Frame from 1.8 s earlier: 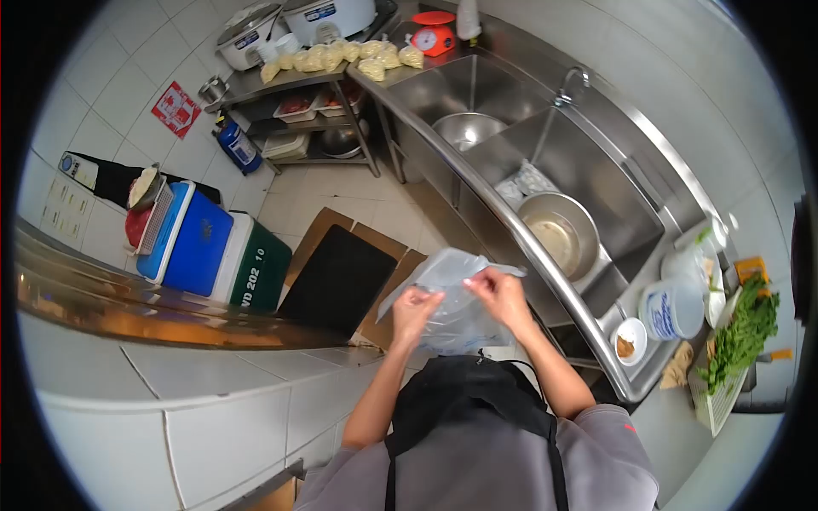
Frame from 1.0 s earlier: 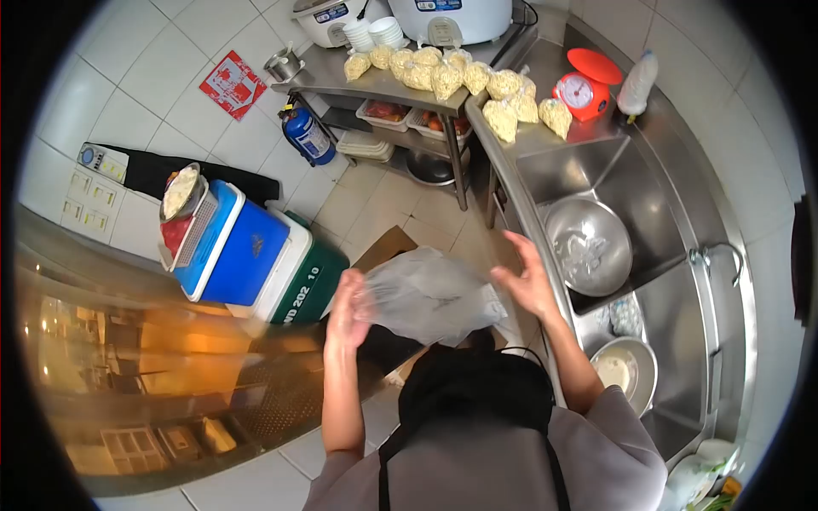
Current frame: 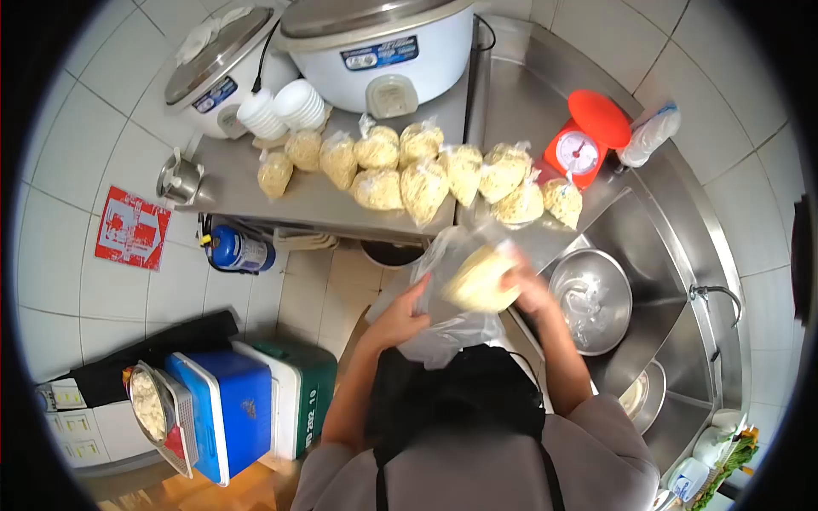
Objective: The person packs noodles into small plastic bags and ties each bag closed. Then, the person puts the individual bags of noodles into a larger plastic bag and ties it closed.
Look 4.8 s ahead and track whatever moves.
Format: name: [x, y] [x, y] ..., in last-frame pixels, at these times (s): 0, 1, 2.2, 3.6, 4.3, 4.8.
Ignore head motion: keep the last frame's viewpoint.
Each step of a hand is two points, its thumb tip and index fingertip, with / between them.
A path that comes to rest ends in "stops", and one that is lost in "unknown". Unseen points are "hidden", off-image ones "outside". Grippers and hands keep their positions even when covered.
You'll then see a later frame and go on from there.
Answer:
large clear plastic bag: [454, 300] [572, 197] [514, 211] [521, 201] [513, 225] [500, 210]
small bag of noodles: [483, 281] [575, 235] hidden hidden hidden hidden
small bag of noodles: [519, 203] hidden [535, 197] hidden hidden hidden
small bag of noodles: [504, 171] [504, 171] [504, 171] [525, 148] hidden hidden
small bag of noodles: [461, 171] [461, 171] [461, 171] [461, 171] [445, 160] hidden
left hand: [424, 318]/[426, 273] [550, 178]/[518, 104] [477, 212]/[461, 148] [472, 205]/[473, 138] [474, 239]/[474, 168] [465, 194]/[458, 132]
right hand: [500, 276]/[489, 251] [573, 195]/[580, 177] [555, 196]/[562, 186] [527, 157]/[540, 140] [452, 172]/[445, 139] [524, 243]/[536, 198]

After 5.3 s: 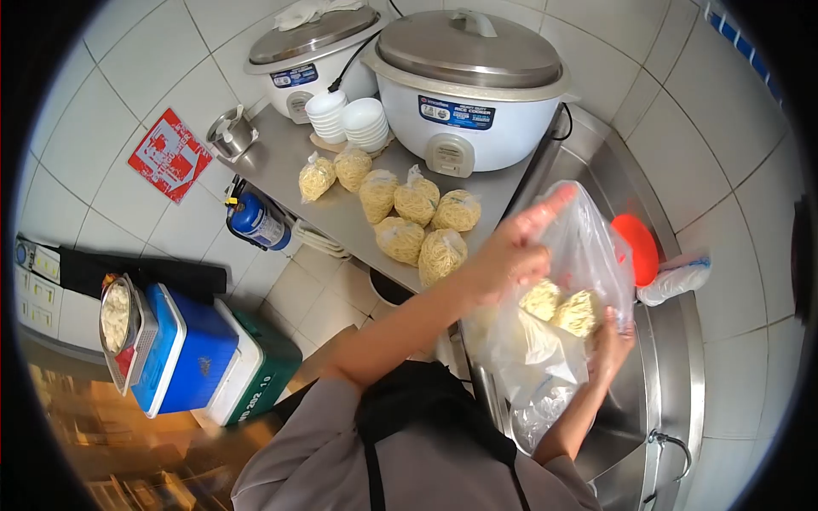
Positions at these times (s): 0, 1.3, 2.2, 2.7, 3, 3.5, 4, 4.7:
large clear plastic bag: [556, 294] [533, 295] [528, 297] [534, 306] [524, 297] [530, 308] [520, 301] [531, 302]
small bag of noodles: [442, 255] [523, 290] hidden hidden hidden hidden hidden hidden
small bag of noodles: [456, 211] [456, 211] [494, 280] hidden hidden hidden hidden hidden
small bag of noodles: [400, 239] [400, 239] [400, 239] [418, 220] [492, 299] hidden hidden hidden
small bag of noodles: [417, 199] [417, 199] [417, 199] [417, 199] [417, 199] [421, 192] [532, 286] hidden
small bag of noodles: [378, 194] [378, 194] [378, 194] [378, 194] [378, 194] [378, 194] [378, 194] [446, 220]
left hand: [539, 265]/[562, 197] [468, 286]/[475, 255] [457, 291]/[469, 248] [443, 310]/[451, 270] [455, 291]/[464, 253] [436, 309]/[456, 284] [453, 290]/[459, 261] [447, 330]/[454, 324]
right hand: [606, 306]/[611, 304] [528, 298]/[529, 294] [510, 273]/[517, 253] [425, 246]/[426, 205] [499, 316]/[491, 301] [419, 197]/[435, 172] [530, 300]/[542, 272] [463, 223]/[468, 193]

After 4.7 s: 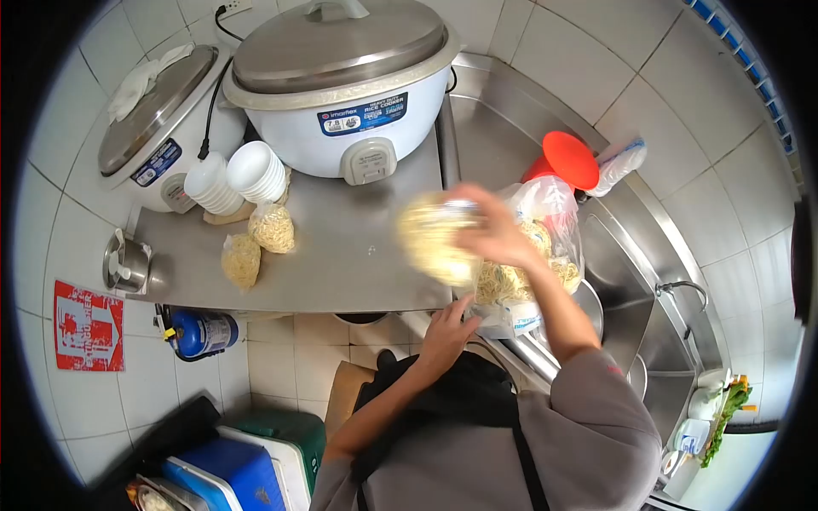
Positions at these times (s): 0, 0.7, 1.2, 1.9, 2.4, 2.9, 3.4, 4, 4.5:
large clear plastic bag: [530, 259] [533, 244] [536, 239] [520, 249] [512, 249] [519, 256] [529, 254] [567, 257] [449, 238]
small bag of noodles: [272, 227] [272, 227] [272, 227] [284, 230] [486, 247] hidden hidden hidden hidden
small bag of noodles: [240, 259] [240, 259] [240, 259] [240, 259] [240, 259] [253, 269] [568, 249] hidden hidden
left hand: [472, 327]/[477, 319] [511, 310]/[483, 315] [459, 235]/[466, 233] [422, 337]/[417, 331] [432, 310]/[432, 304] [421, 336]/[426, 321] [436, 310]/[458, 298] [479, 199]/[509, 184] [284, 78]/[301, 62]
right hand: [457, 232]/[446, 199] [571, 206]/[596, 189] [577, 174]/[584, 167] [297, 241]/[281, 204] [471, 242]/[465, 222] [257, 265]/[244, 258] [559, 265]/[565, 235] [673, 168]/[653, 162] [621, 114]/[610, 96]

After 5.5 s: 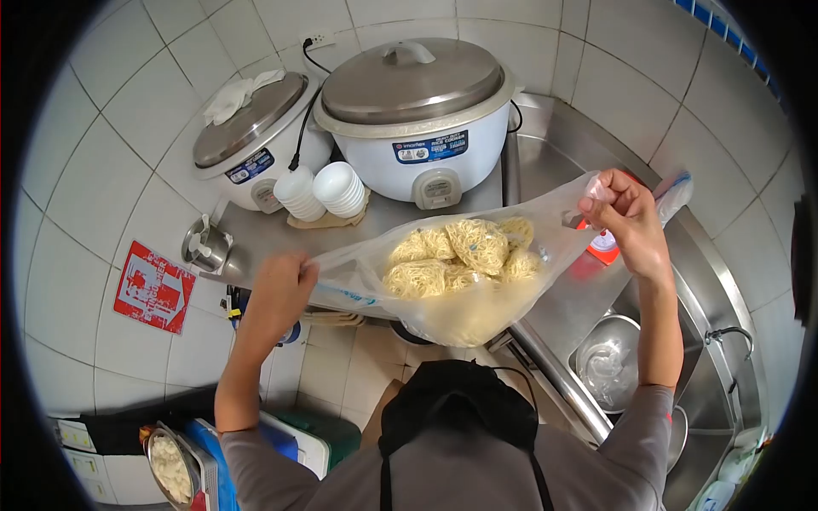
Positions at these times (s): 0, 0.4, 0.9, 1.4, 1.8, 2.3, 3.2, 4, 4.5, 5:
large clear plastic bag: [458, 275] [489, 287] [479, 292] [467, 286] [460, 286] [468, 268] [610, 271] [596, 303] [595, 304] [603, 307]
left hand: [311, 267]/[306, 260] [472, 244]/[476, 203] [476, 210]/[471, 203] [453, 222]/[461, 227] [458, 251]/[455, 244] [474, 242]/[470, 236] [618, 195]/[604, 220] [604, 274]/[596, 282] [605, 271]/[596, 276] [595, 289]/[598, 283]
right hand: [586, 205]/[591, 200] [527, 248]/[520, 236] [471, 219]/[459, 203] [490, 280]/[486, 266] [445, 225]/[438, 248] [535, 170]/[537, 190] [686, 188]/[676, 222] [610, 255]/[599, 267] [610, 278]/[607, 281] [609, 290]/[606, 287]

